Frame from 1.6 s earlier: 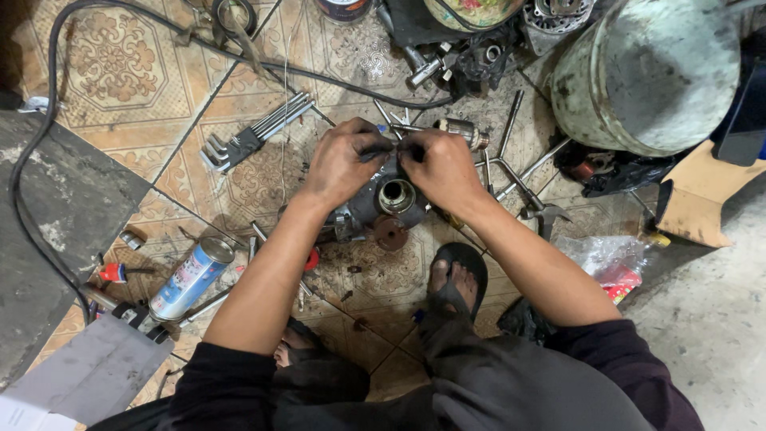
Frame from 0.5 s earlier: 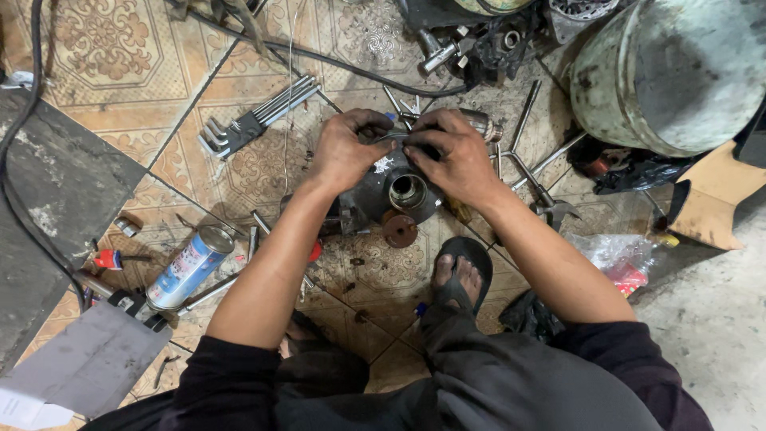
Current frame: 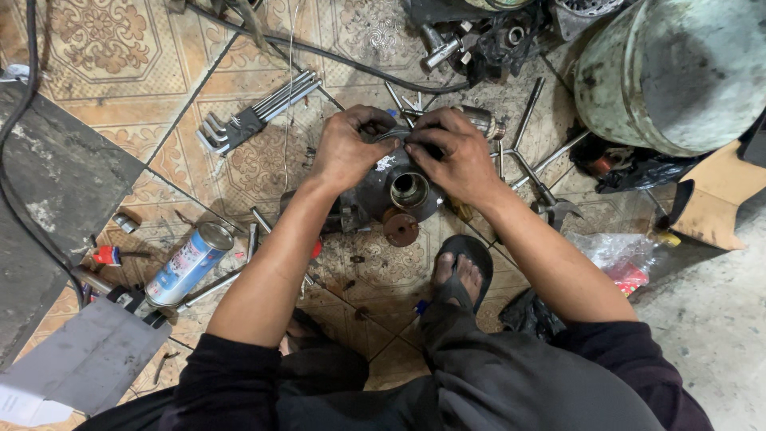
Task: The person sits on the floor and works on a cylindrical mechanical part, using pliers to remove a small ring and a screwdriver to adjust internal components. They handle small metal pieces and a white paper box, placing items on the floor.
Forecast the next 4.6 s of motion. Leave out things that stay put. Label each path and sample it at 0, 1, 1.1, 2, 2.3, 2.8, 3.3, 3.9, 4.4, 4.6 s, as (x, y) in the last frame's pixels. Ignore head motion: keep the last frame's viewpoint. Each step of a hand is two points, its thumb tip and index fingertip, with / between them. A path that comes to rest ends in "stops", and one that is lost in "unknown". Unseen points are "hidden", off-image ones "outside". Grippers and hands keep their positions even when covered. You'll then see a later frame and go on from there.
left hand: (396, 144)/(391, 125) (396, 141)/(393, 129) (396, 142)/(393, 129) (395, 145)/(392, 129) (394, 148)/(391, 130) (396, 149)/(391, 131) (391, 139)/(383, 125) (385, 181)/(377, 161) (359, 224)/(356, 197) (356, 218)/(357, 195)
right hand: (411, 152)/(412, 140) (407, 153)/(410, 135) (410, 155)/(411, 136) (411, 153)/(411, 139) (408, 157)/(408, 143) (410, 159)/(408, 144) (423, 153)/(424, 134) (425, 205)/(418, 180) (437, 252)/(449, 220) (430, 267)/(455, 235)

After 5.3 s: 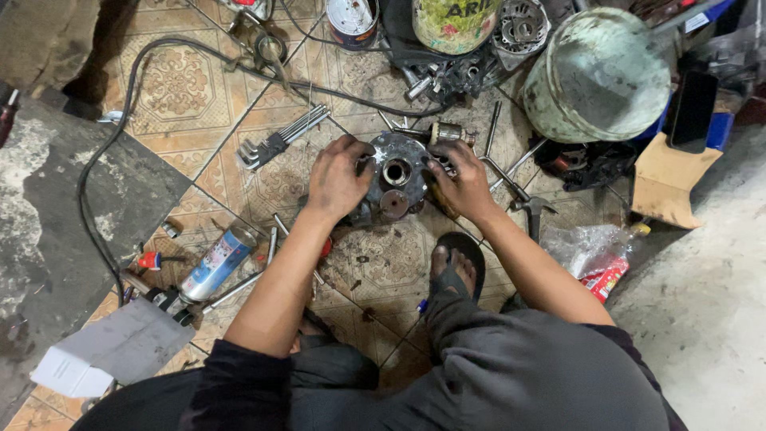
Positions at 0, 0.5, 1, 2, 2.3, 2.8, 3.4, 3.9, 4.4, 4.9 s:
left hand: (370, 166)/(369, 152) (380, 143)/(376, 127) (383, 144)/(377, 126) (383, 144)/(377, 127) (384, 142)/(378, 125) (384, 141)/(378, 122) (386, 145)/(390, 134) (381, 144)/(384, 132) (388, 139)/(386, 127) (388, 138)/(387, 125)
right hand: (429, 164)/(431, 148) (400, 139)/(401, 126) (397, 142)/(399, 131) (400, 148)/(393, 131) (401, 147)/(395, 131) (398, 146)/(395, 127) (395, 145)/(395, 131) (400, 142)/(397, 129) (399, 141)/(401, 123) (402, 132)/(409, 116)

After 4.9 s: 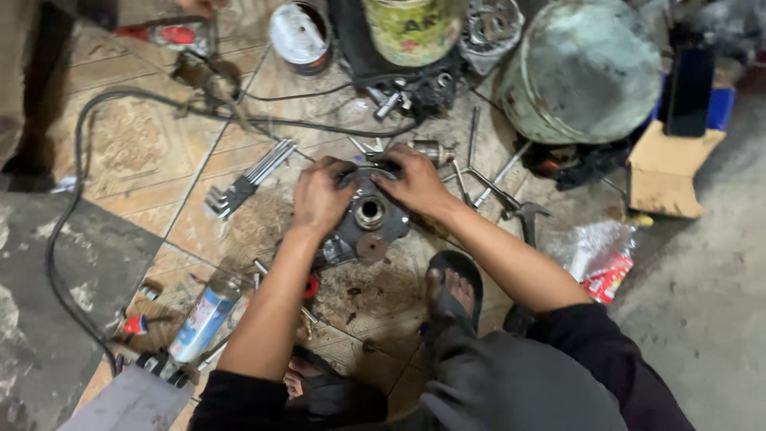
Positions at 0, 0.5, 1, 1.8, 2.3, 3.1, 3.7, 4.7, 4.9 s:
white paper box: (129, 403) (129, 403) (129, 403) (129, 403) (129, 403) (129, 403) outside (425, 278) (424, 282)
left hand: (355, 182)/(353, 166) (351, 169)/(348, 164) (226, 213)/(229, 207) outside outside outside outside (417, 321)/(429, 276) (421, 327)/(428, 278)
right hand: (368, 176)/(374, 157) (385, 168)/(391, 158) (427, 196)/(417, 175) outside outside outside outside (483, 319)/(484, 309) (481, 319)/(482, 309)

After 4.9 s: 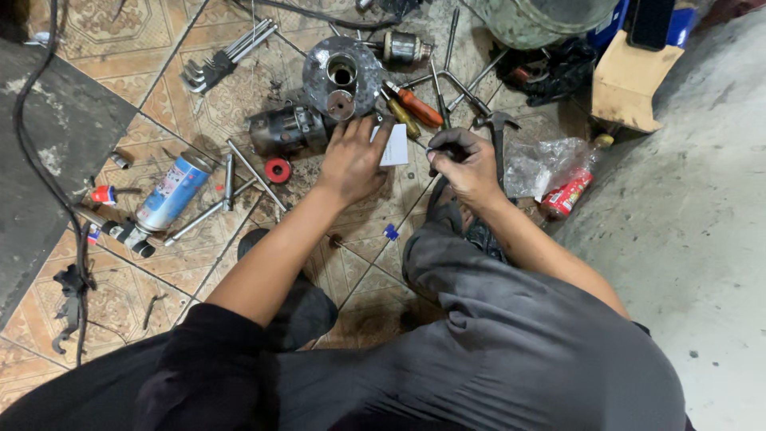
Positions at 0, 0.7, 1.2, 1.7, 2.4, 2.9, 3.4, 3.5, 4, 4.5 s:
small metal washer: (410, 175) (410, 175) (414, 171) (480, 156) (484, 158) (482, 157) (438, 177) (426, 181) hidden hidden
left hand: (379, 177)/(387, 119) (409, 197)/(409, 190) (419, 170)/(413, 164) (457, 163)/(458, 164) (455, 165)/(455, 163) (453, 163)/(454, 161) (440, 183)/(438, 182) (431, 192)/(427, 192) (299, 208)/(291, 202) (323, 214)/(319, 207)
right hand: (433, 156)/(434, 148) (441, 152)/(435, 148) (450, 156)/(444, 151) (498, 150)/(493, 140) (481, 168)/(478, 156) (472, 169)/(475, 156) (450, 175)/(450, 166) (440, 179)/(438, 173) (398, 186)/(390, 188) (388, 190)/(384, 181)

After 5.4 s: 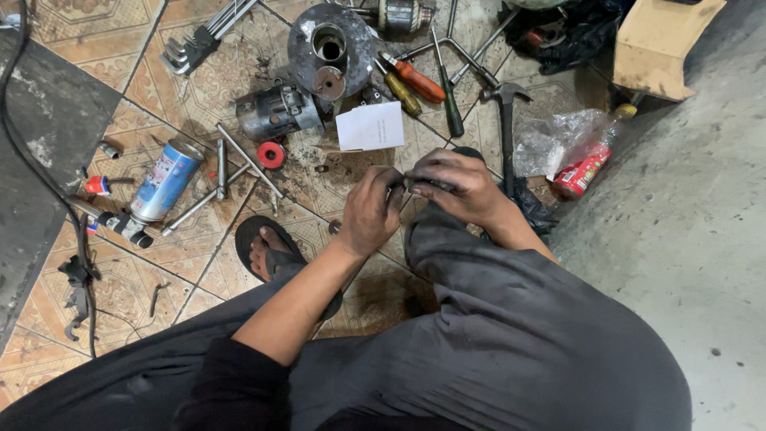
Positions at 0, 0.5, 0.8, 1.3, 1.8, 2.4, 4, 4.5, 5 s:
small metal washer: (407, 182) (406, 178) (405, 175) (424, 160) (413, 161) (432, 162) (283, 63) (215, 30) outside
left hand: (399, 191)/(396, 172) (393, 190)/(398, 167) (395, 187)/(395, 167) (357, 192)/(351, 185) (335, 182)/(327, 179) (247, 150)/(236, 138) (256, 62)/(262, 56) (198, 34)/(197, 31) outside
right hand: (416, 192)/(413, 172) (417, 189)/(419, 175) (414, 186)/(416, 172) (424, 168)/(424, 150) (410, 171)/(412, 154) (435, 185)/(437, 150) outside unknown

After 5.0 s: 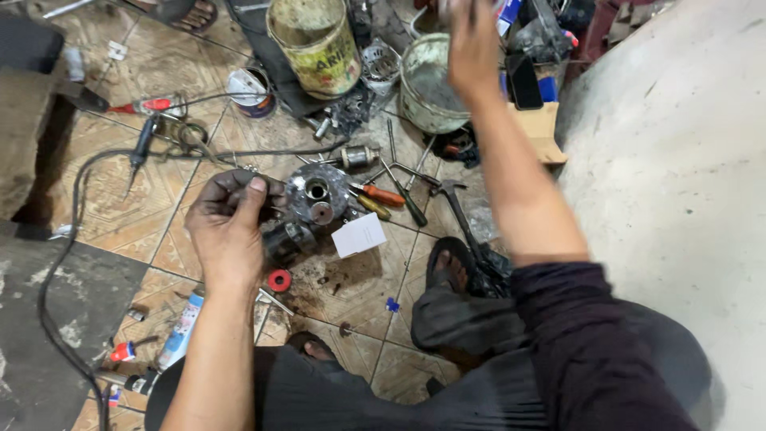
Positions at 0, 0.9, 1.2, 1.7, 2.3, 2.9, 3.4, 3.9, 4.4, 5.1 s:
small metal washer: (253, 170) (277, 166) (240, 173) hidden hidden hidden hidden (359, 235) stops
small dark metal piece: (335, 290) (335, 290) (335, 290) (335, 290) (335, 290) (322, 275) (312, 264) (299, 250) (282, 231) (271, 224)
left hand: (261, 182)/(258, 181) (279, 179)/(272, 166) (246, 184)/(240, 173) (204, 208)/(202, 200) (215, 209)/(207, 206) (239, 211)/(240, 206) (357, 237)/(354, 224) (358, 219)/(354, 207) (274, 238)/(271, 231) (262, 222)/(257, 217)
right hand: (441, 17)/(449, 11) (403, 154)/(419, 148) (400, 147)/(428, 125) (341, 176)/(342, 168) (301, 269)/(301, 263) (314, 291)/(309, 285) (283, 311)/(283, 296) (279, 292)/(276, 278) (289, 240)/(286, 233) (294, 240)/(290, 219)

